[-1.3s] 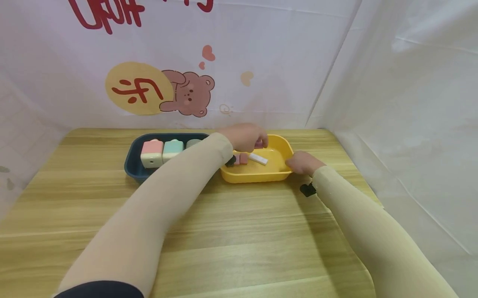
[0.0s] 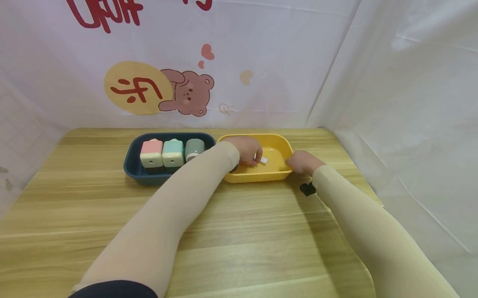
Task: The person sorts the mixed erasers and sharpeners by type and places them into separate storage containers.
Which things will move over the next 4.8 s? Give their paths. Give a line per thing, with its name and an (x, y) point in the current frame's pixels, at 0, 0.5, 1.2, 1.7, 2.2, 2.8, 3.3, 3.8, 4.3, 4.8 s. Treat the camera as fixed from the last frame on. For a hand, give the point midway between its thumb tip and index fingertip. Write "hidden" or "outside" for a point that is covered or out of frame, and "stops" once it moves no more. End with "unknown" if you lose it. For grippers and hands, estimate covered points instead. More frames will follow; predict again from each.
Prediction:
magenta rectangular eraser: (254, 161) (253, 163) (254, 165) (254, 166) (251, 167) stops
left hand: (256, 164) (254, 165) (254, 166) (254, 167) (254, 169) (255, 166) (255, 148) (247, 133) (231, 124) (204, 116)

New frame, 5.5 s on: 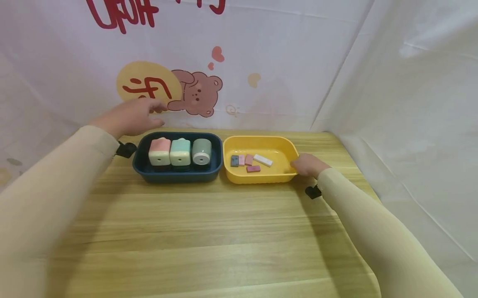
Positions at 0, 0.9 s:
left hand: (165, 116) (130, 132)

